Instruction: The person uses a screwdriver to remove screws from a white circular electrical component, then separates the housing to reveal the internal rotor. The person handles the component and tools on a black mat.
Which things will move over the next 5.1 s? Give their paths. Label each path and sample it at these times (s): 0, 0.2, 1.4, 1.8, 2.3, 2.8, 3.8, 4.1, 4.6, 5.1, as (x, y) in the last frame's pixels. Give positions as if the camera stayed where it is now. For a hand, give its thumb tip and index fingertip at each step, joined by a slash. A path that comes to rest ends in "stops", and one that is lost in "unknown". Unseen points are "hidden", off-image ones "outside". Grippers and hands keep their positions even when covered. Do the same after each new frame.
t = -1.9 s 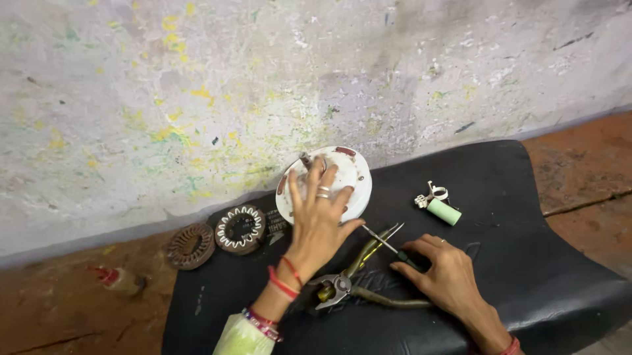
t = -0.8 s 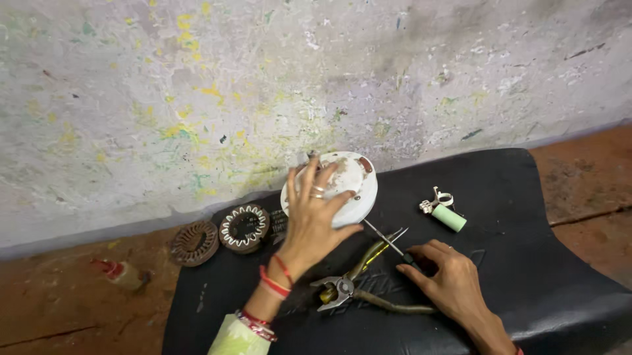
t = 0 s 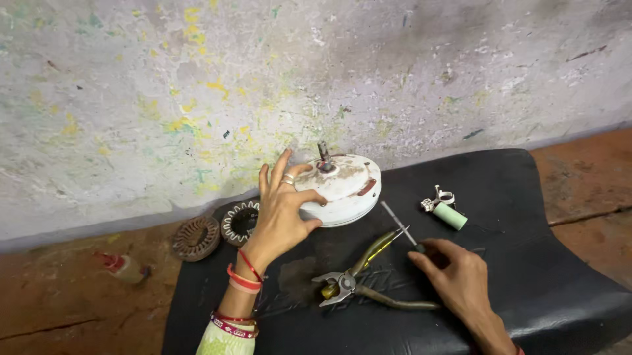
green-handled screwdriver: (417, 246) (427, 239) (414, 242) (414, 242) (415, 243) (414, 242) (417, 239) (422, 235) (420, 226) (427, 228)
left hand: (320, 225)/(323, 205) (348, 230)/(342, 193) (354, 224)/(355, 192) stops
right hand: (414, 256)/(426, 243) (424, 248)/(433, 233) (421, 256)/(428, 238) (421, 255)/(426, 238) (420, 254)/(426, 237) (421, 254)/(426, 237) (424, 251)/(428, 237) (429, 242)/(430, 233) (423, 240)/(420, 219) (445, 230)/(427, 222)

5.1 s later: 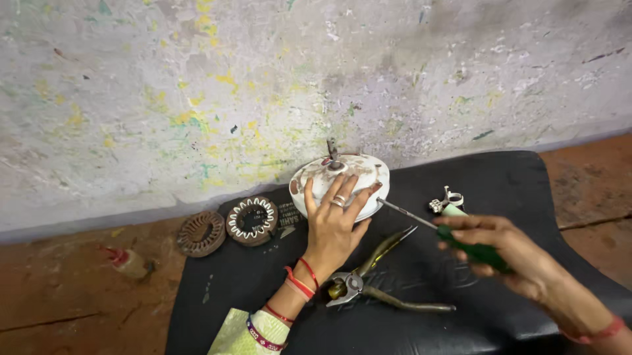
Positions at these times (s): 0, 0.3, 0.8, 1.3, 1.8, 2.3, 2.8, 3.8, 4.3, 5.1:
green-handled screwdriver: (439, 230) (439, 233) (426, 224) (442, 227) (443, 231) (440, 227) (431, 222) (448, 231) (445, 224) (448, 215)
left hand: (368, 221)/(369, 188) (363, 219)/(370, 190) (363, 217)/(375, 189) (365, 218)/(373, 189) (367, 218)/(379, 187) (367, 216)/(377, 189) (367, 218)/(376, 190) (368, 213)/(380, 187) stops
right hand: (459, 233)/(439, 224) (452, 227)/(434, 228) (437, 246)/(434, 226) (457, 238)/(446, 212) (455, 230)/(441, 231) (446, 241)/(434, 221) (476, 261)/(432, 217) (460, 231)/(451, 234) (462, 248)/(457, 222) (455, 232)/(456, 205)

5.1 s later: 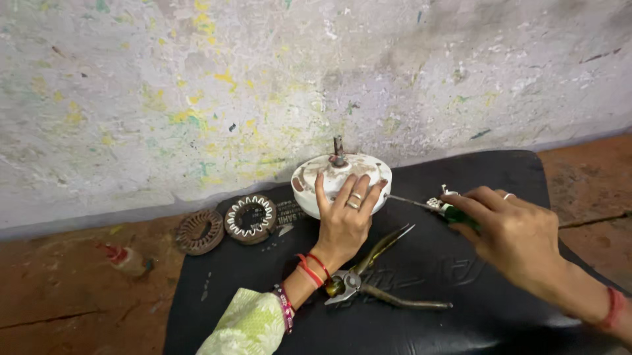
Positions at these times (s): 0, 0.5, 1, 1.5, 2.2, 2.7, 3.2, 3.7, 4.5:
green-handled screwdriver: (445, 210) (445, 216) (446, 218) (443, 217) (426, 248) (436, 245) stops
right hand: (453, 227)/(454, 201) (446, 227)/(465, 209) (442, 228)/(450, 203) (440, 226)/(443, 209) (420, 254)/(423, 243) (392, 184)/(394, 180) (385, 197)/(392, 195) stops

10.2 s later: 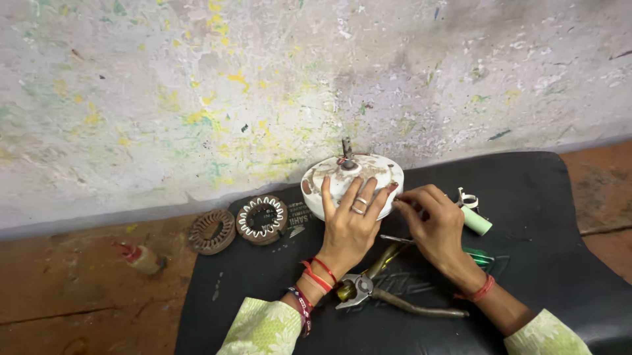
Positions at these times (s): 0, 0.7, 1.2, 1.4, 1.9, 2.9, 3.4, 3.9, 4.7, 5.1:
left hand: (377, 219)/(389, 186) (378, 217)/(388, 185) (376, 217)/(388, 186) (377, 216)/(388, 186) (378, 218)/(389, 185) (377, 220)/(389, 186) (379, 217)/(391, 185) (347, 186)/(333, 160) (353, 172)/(348, 163) (358, 175)/(354, 166)
right hand: (396, 202)/(402, 196) (395, 205)/(403, 197) (395, 205)/(403, 197) (397, 203)/(403, 198) (398, 203)/(403, 196) (422, 189)/(427, 183) (497, 214)/(503, 208) (420, 208)/(426, 192) (388, 226)/(403, 185) (388, 229)/(405, 187)

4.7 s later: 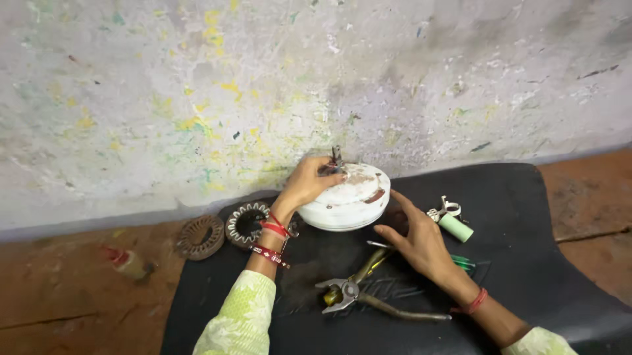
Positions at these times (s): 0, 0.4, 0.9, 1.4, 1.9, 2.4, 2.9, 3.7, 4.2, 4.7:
white round fan motor housing: (343, 196) (346, 199) (340, 197) (343, 199) (344, 200) (344, 206) (347, 191) (348, 182) (332, 179) (332, 175)
left hand: (345, 177)/(340, 168) (349, 180)/(346, 171) (336, 170)/(336, 172) (343, 177)/(345, 164) (346, 175)/(340, 176) (340, 173)/(350, 177) (332, 166)/(323, 180) (368, 180)/(356, 137) (344, 164)/(322, 127) (344, 167)/(327, 123)
right hand: (378, 229)/(393, 189) (378, 231)/(394, 191) (374, 233)/(392, 190) (369, 232)/(384, 182) (376, 228)/(393, 180) (364, 218)/(385, 168) (383, 172)/(390, 149) (393, 172)/(394, 168) (350, 199)/(364, 171) (349, 196)/(364, 168)

